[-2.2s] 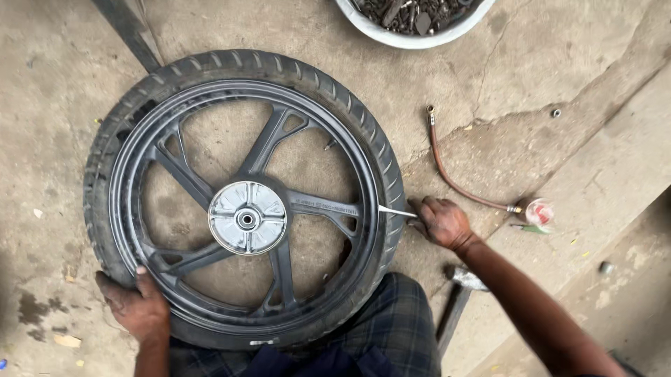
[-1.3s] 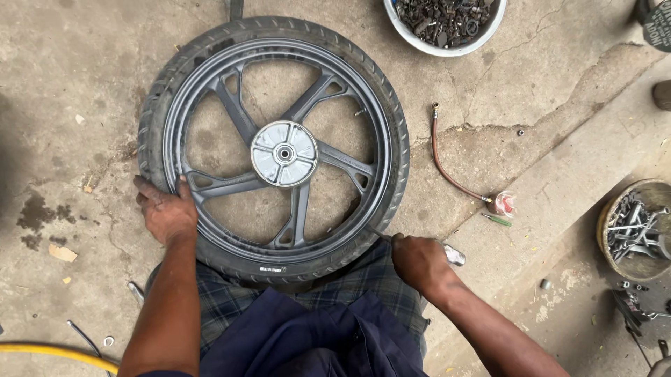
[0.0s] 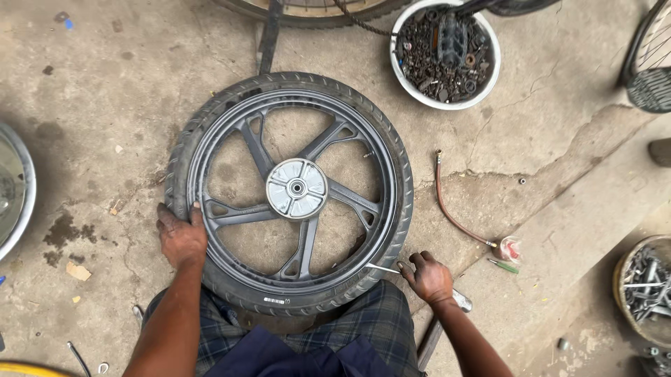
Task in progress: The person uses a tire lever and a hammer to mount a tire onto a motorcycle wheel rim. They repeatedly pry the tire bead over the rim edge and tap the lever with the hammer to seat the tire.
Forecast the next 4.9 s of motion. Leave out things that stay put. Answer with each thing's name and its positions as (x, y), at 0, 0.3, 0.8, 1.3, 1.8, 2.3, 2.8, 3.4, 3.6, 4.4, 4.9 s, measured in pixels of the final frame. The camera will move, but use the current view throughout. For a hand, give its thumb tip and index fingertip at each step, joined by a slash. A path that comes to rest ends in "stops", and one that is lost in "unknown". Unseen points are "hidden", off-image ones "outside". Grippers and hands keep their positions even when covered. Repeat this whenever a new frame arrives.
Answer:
motorcycle wheel with tire: (290, 192) (297, 185) (301, 184) (303, 183) (305, 180) (307, 180) (306, 185) (308, 191) (303, 189) (276, 191) (293, 185)
small red-handled tire lever: (399, 272) (418, 303) (356, 306) (344, 310) (329, 312) (326, 316) (356, 315) (202, 170) (162, 155) (201, 131) (219, 119)
left hand: (198, 204)/(154, 204) (207, 198)/(160, 200) (208, 203)/(162, 204) (207, 200)/(168, 201) (200, 198)/(170, 196) (198, 199)/(173, 198) (181, 200)/(169, 206) (187, 220)/(164, 233) (204, 224)/(180, 235) (215, 218)/(199, 227) (214, 219)/(192, 228)
right hand: (395, 263)/(407, 258) (409, 302)/(420, 295) (361, 306)/(372, 305) (355, 328)/(361, 315) (322, 325)/(333, 312) (315, 321)/(328, 314) (341, 297)/(348, 283) (245, 181)/(239, 177) (221, 161)/(211, 163) (192, 156)/(196, 155) (266, 136)/(271, 133)

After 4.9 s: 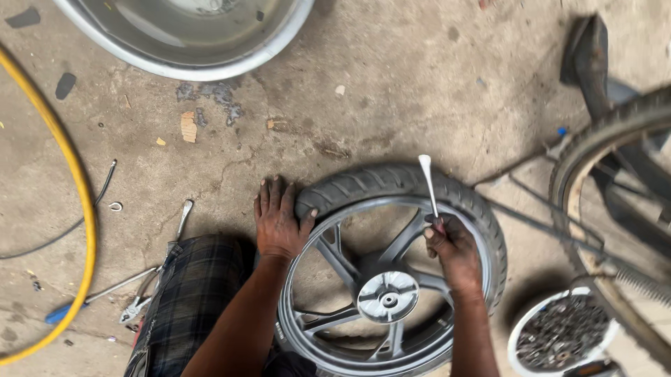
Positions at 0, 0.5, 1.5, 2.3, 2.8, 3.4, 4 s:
motorcycle wheel with tire: (390, 285) (380, 270) (376, 266) outside (396, 348) (275, 267) (335, 264)
small red-handled tire lever: (433, 207) (400, 364) outside stops
left hand: (314, 210)/(291, 183) (324, 201)/(306, 163) (325, 304)/(316, 268) outside outside (21, 179)/(121, 144) (207, 304)/(237, 259)
right hand: (426, 232)/(429, 229) (382, 356)/(379, 362) (371, 361)/(362, 340) outside (382, 361)/(397, 321) (375, 361)/(366, 312) (375, 355)/(367, 317)

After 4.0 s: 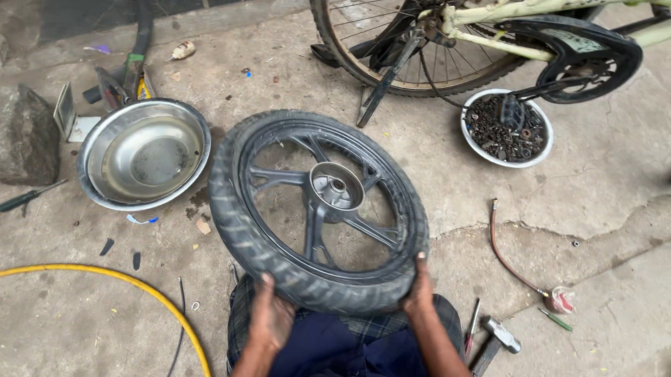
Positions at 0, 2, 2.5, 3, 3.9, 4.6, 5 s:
motorcycle wheel with tire: (320, 209) (342, 206) stops
hammer with dark handle: (492, 349) (492, 349) (492, 349) (488, 362) (483, 371) (491, 361) (627, 216)
long steel tire iron: hidden hidden hidden (208, 277) (459, 152) (448, 171) (470, 181)
left hand: (265, 275)/(273, 261) (246, 352)/(236, 331) (236, 330)/(219, 325) (203, 284)/(194, 290) (473, 147)/(456, 159) (467, 188)/(452, 187) (492, 196)/(470, 192)

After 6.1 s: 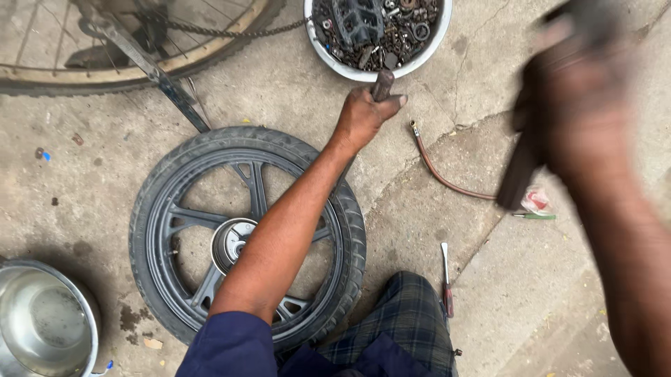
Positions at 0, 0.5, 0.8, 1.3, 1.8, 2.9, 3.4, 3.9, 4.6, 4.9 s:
hammer with dark handle: (550, 99) (538, 94) (606, 105) (593, 105) (547, 103) (475, 302) hidden hidden (444, 293) (442, 295)
long steel tire iron: (368, 117) (368, 118) (372, 124) (374, 128) (369, 133) (233, 278) outside outside (329, 181) (340, 183)
left hand: (405, 100)/(388, 114) (402, 97)/(382, 114) (406, 101)/(391, 111) (410, 101)/(393, 109) (406, 93)/(389, 94) (222, 279)/(233, 281) outside outside (370, 184)/(341, 185) (379, 189)/(352, 188)
right hand: (549, 53)/(538, 85) (502, 71)/(498, 88) (528, 92)/(532, 90) (544, 107)/(550, 96) (528, 112)/(529, 102) (465, 291)/(461, 299) unknown

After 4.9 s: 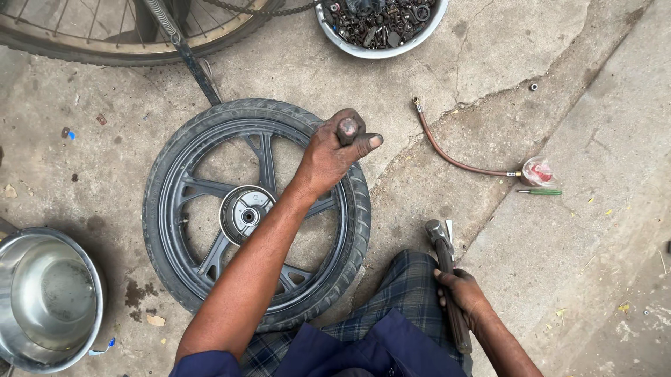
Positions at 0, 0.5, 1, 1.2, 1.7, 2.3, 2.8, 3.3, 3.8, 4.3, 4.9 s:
hammer with dark handle: (449, 279) (571, 144) (609, 102) (488, 143) (507, 116) (593, 91) (629, 69) (628, 75) (628, 80) (627, 86) (603, 107)
long steel tire iron: (346, 136) (390, 138) (396, 116) (389, 124) (388, 114) (371, 112) (379, 111) (379, 112) (376, 111) (374, 113) (372, 117)
left hand: (383, 141)/(357, 143) (426, 135)/(411, 131) (429, 107)/(415, 109) (425, 111)/(416, 104) (421, 102)/(413, 100) (403, 100)/(394, 107) (408, 97)/(396, 101) (406, 97)/(395, 102) (403, 94)/(393, 97) (399, 97)/(390, 103) (396, 97)/(386, 105)
right hand: (437, 272)/(440, 278) (535, 172)/(554, 145) (539, 115)/(555, 92) (480, 156)/(492, 146) (493, 128)/(505, 117) (513, 74)/(517, 74) (528, 79)/(536, 79) (530, 85)/(542, 79) (522, 64)/(536, 69) (524, 86)/(539, 81) (504, 85)/(518, 79)

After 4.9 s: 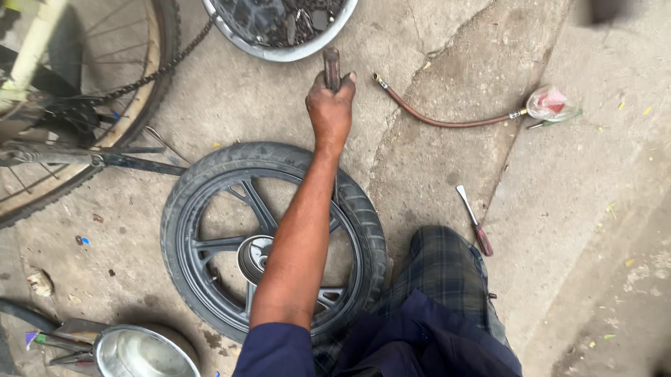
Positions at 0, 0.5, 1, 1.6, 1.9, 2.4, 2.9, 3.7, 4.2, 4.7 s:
hammer with dark handle: (606, 10) (662, 6) (652, 19) (494, 62) (427, 80) (429, 94) (409, 103) (503, 237) (503, 245) (503, 245)
long steel tire iron: (333, 108) (340, 110) (342, 113) (340, 118) (343, 124) (342, 130) (340, 136) (384, 137) (386, 152) (465, 203)
left hand: (350, 75)/(343, 87) (358, 79)/(350, 84) (361, 81)/(352, 91) (357, 84)/(349, 94) (360, 89)/(352, 99) (359, 90)/(349, 102) (350, 90)/(341, 101) (409, 106)/(393, 106) (364, 148)/(343, 127) (374, 153)/(356, 132)
right hand: (467, 26)/(485, 1) (465, 37)/(478, 22) (473, 38)/(489, 18) (451, 36)/(468, 18) (408, 95)/(414, 78) (421, 107)/(426, 82) (393, 111)/(404, 104) (472, 202)/(487, 183) (393, 154)/(400, 118) (489, 199)/(497, 191)

